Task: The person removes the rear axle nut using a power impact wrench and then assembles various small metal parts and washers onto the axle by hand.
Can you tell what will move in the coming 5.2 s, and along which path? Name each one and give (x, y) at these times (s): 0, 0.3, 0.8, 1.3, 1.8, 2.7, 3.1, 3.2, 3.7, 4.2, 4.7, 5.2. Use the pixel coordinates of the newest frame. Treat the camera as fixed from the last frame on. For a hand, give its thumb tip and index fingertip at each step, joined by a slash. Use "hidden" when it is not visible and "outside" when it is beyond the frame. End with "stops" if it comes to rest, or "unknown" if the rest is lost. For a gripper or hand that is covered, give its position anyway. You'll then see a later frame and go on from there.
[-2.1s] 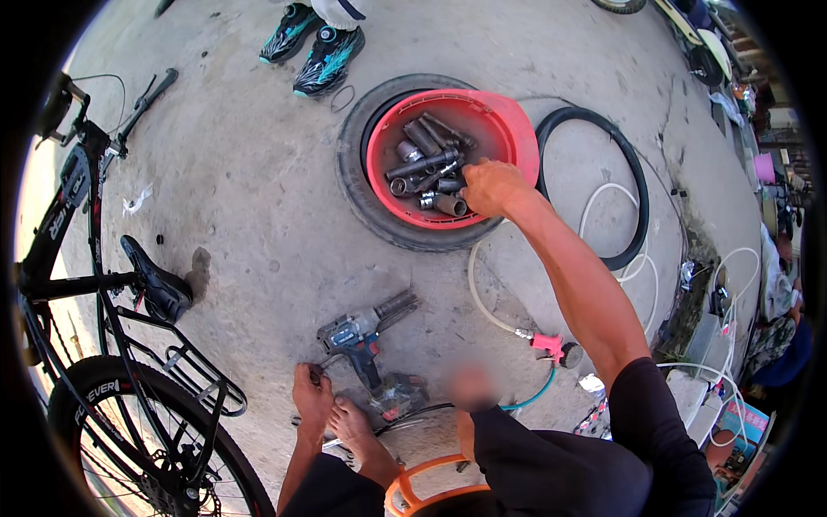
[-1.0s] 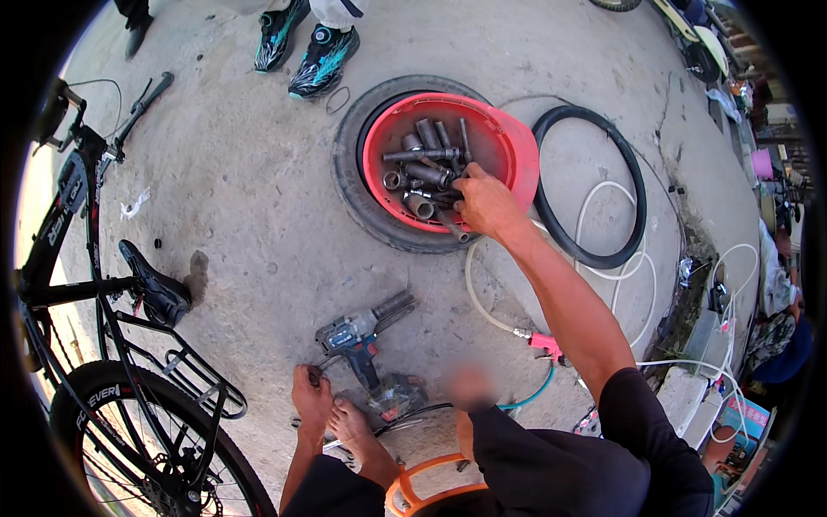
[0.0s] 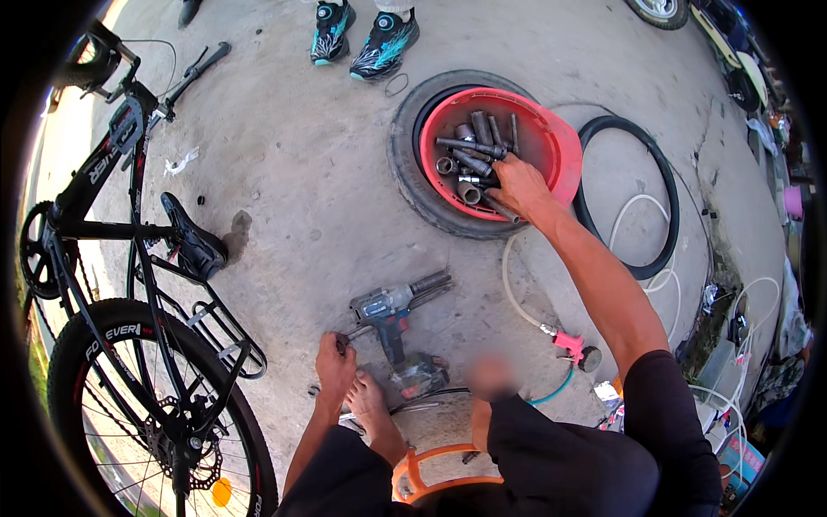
screwdriver bit with chrome socket: hidden hidden (513, 165) hidden outside outside outside outside outside outside (529, 495) (526, 436)
screwdriver bit with chrome socket: (350, 336) (348, 336) (339, 379) outside (454, 476) (389, 515) (367, 496) (359, 493) (368, 506) outside (506, 508) (500, 453)
left hand: (348, 348)/(343, 343) (348, 344)/(344, 338) (348, 401)/(341, 373) outside (476, 479)/(503, 453) (436, 506)/(449, 479) (405, 482)/(418, 477) (394, 479)/(401, 476) (363, 488)/(360, 474) outside/(401, 480) (428, 276)/(419, 236) (463, 230)/(467, 204)
right hand: (494, 191)/(499, 175) (498, 185)/(496, 180) (543, 188)/(555, 189) unknown

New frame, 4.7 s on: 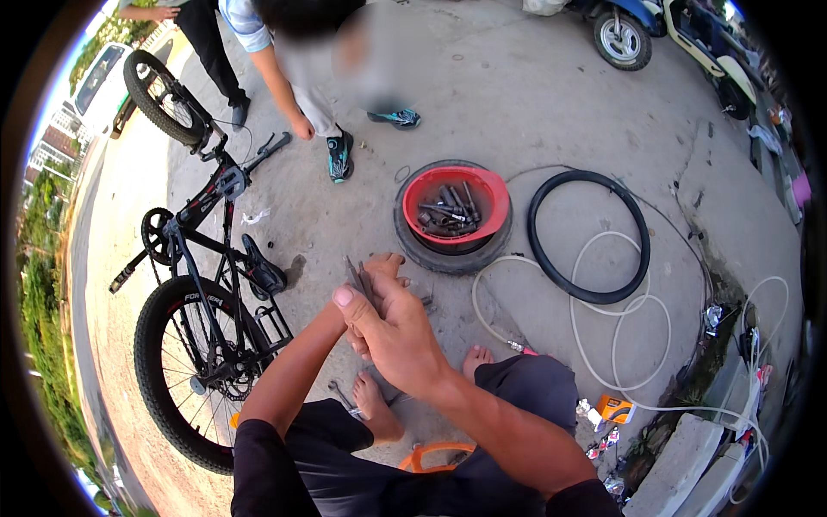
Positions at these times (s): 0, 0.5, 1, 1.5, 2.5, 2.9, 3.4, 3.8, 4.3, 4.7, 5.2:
cordless impact wrench: (392, 342) (392, 342) (392, 342) (392, 342) (392, 342) (392, 342) (392, 342) (392, 342) (390, 338) (392, 335) (313, 368)
screwdriver bit with chrome socket: (364, 287) (379, 285) (384, 285) (443, 236) (332, 342) (305, 387) (293, 350) (282, 351) stops
screwdriver bit with chrome socket: (354, 284) (368, 287) (373, 286) (459, 242) hidden hidden hidden hidden hidden hidden hidden
black deep socket: (420, 302) (420, 302) (420, 302) (420, 302) (420, 302) (420, 302) (420, 302) (420, 302) (420, 302) (418, 305) (283, 345)
left hand: (406, 285)/(403, 263) (444, 268)/(447, 251) (447, 236)/(437, 221) (452, 235)/(447, 224) (304, 350)/(308, 346) (292, 386)/(301, 381) (283, 351)/(288, 347) (272, 354)/(277, 348) (271, 359)/(273, 351) (270, 358)/(273, 349) (264, 358)/(269, 352)
right hand: (347, 285)/(354, 312) (353, 280)/(343, 284) (364, 282)/(351, 272) (450, 219)/(441, 213) (345, 359)/(357, 349) (312, 394)/(327, 392) (421, 362)/(423, 340) (420, 349)/(435, 329) (407, 340)/(416, 332) (400, 331)/(417, 322) (343, 340)/(354, 340)

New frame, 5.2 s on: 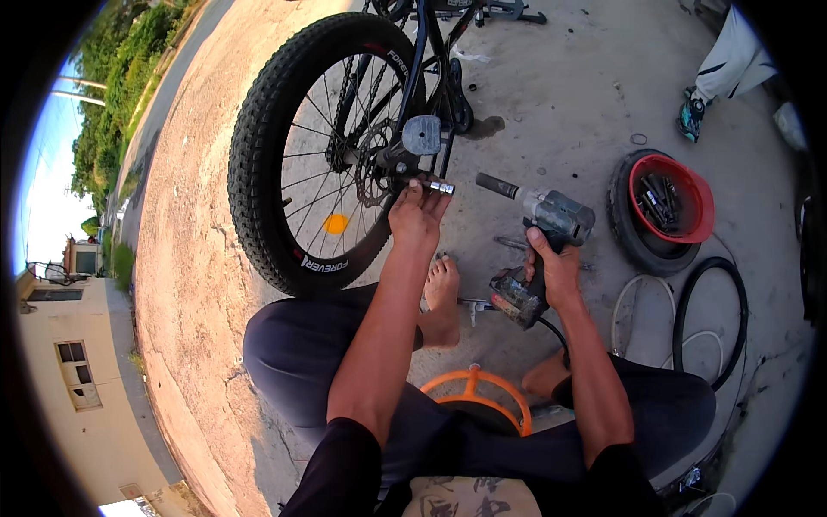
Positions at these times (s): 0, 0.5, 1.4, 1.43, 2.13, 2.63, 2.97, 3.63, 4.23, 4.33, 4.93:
cordless impact wrench: (545, 240) (521, 267) (560, 323) (566, 323) (520, 306) (488, 271) (477, 262) (498, 248) (500, 243) (500, 241) (501, 227)
screwdriver bit with chrome socket: (434, 185) (441, 183) (452, 233) (468, 223) (454, 210) (444, 190) (439, 190) (433, 196) (436, 192) (436, 193) (432, 187)
black deep socket: (496, 185) (480, 197) (490, 244) (507, 236) hidden hidden hidden hidden hidden hidden hidden
left hand: (414, 178)/(423, 177) (459, 176)/(462, 179) (471, 227)/(473, 227) (484, 220)/(488, 221) (448, 203)/(460, 201) (433, 184)/(446, 181) (428, 183)/(442, 180) (423, 190)/(436, 188) (427, 186)/(439, 183) (427, 187)/(439, 183) (419, 185)/(428, 176)
right hand: (533, 229)/(533, 237) (515, 241)/(500, 256) (520, 295)/(521, 312) (523, 296)/(523, 312) (497, 273)/(500, 281) (502, 247)/(496, 253) (499, 244)/(495, 249) (497, 242)/(492, 248) (492, 245)/(488, 250) (494, 245)/(488, 249) (488, 234)/(479, 243)

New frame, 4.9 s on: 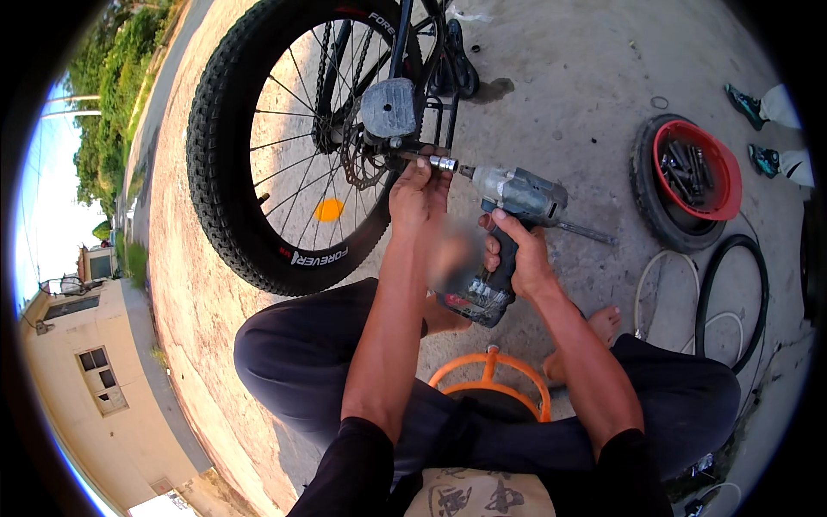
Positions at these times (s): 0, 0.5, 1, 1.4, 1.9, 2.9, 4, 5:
cordless impact wrench: (509, 226) (501, 222) (513, 208) (514, 203) (515, 189) (525, 178) (507, 227) (515, 213)
left hand: (420, 159)/(429, 148) (421, 162)/(428, 149) (429, 166)/(437, 157) (422, 164)/(433, 161) (424, 165)/(436, 159) (421, 168)/(431, 166) (433, 168)/(439, 161) (437, 166)/(444, 163)
right hand: (499, 212)/(490, 220) (490, 210)/(482, 219) (495, 217)/(498, 198) (506, 204)/(500, 174) (506, 199)/(501, 174) (514, 173)/(505, 158) (481, 222)/(473, 228) (488, 231)/(493, 208)

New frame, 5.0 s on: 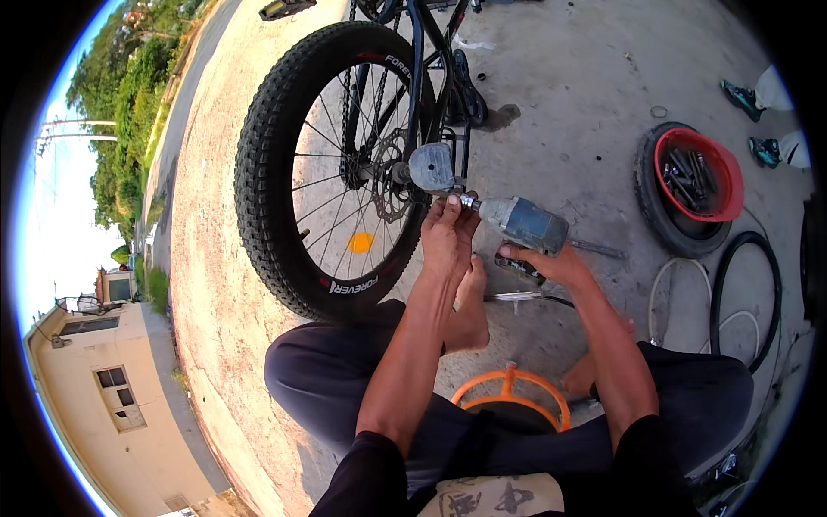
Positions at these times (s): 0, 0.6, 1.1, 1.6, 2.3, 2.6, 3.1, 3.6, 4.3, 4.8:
cordless impact wrench: (527, 235) (508, 244) (514, 236) (511, 236) (508, 243) (512, 241) (520, 230) (538, 229) (525, 215) (524, 207)
screwdriver bit with chrome socket: (461, 199) (461, 195) (452, 194) (442, 209) (444, 205) (455, 201) (470, 187) (508, 172) (479, 167) (476, 165)
left hand: (453, 196)/(459, 193) (449, 198)/(454, 192) (446, 221)/(456, 217) (308, 243)/(237, 224) (295, 231)/(263, 229) (293, 231)/(264, 228) (287, 247)/(257, 239) (272, 251)/(247, 242) (267, 261)/(244, 254) (267, 266)/(246, 259)
right hand: (504, 254)/(507, 231) (484, 244)/(482, 248) (485, 231)/(489, 239) (491, 223)/(494, 235) (486, 235)/(488, 242) (488, 236)/(486, 242) (489, 240)/(495, 248) (508, 235)/(512, 239) (492, 225)/(503, 232) (495, 222)/(501, 225)

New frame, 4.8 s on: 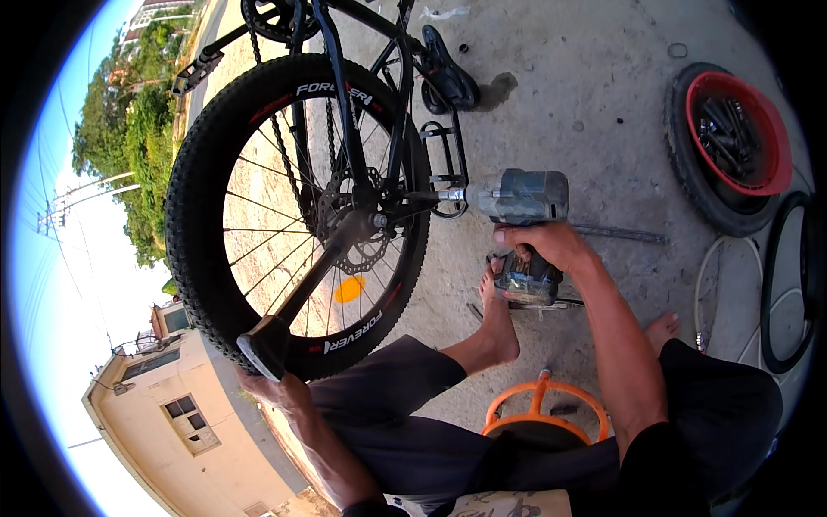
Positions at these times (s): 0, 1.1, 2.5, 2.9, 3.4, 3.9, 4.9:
cordless impact wrench: (529, 217) (525, 218) (607, 256) (627, 239) hidden hidden hidden
screwdriver bit with chrome socket: (443, 195) (437, 198) (517, 299) (491, 328) hidden hidden hidden
left hand: (264, 336)/(247, 328) (262, 334)/(246, 324) (491, 374)/(475, 362) (532, 419)/(526, 409) (622, 468)/(616, 453) (642, 473)/(645, 456) outside
right hand: (498, 236)/(508, 237) (499, 234)/(499, 225) (595, 228)/(598, 237) (613, 264)/(617, 249) (630, 260)/(643, 240) (654, 289)/(656, 245) (784, 326)/(781, 280)

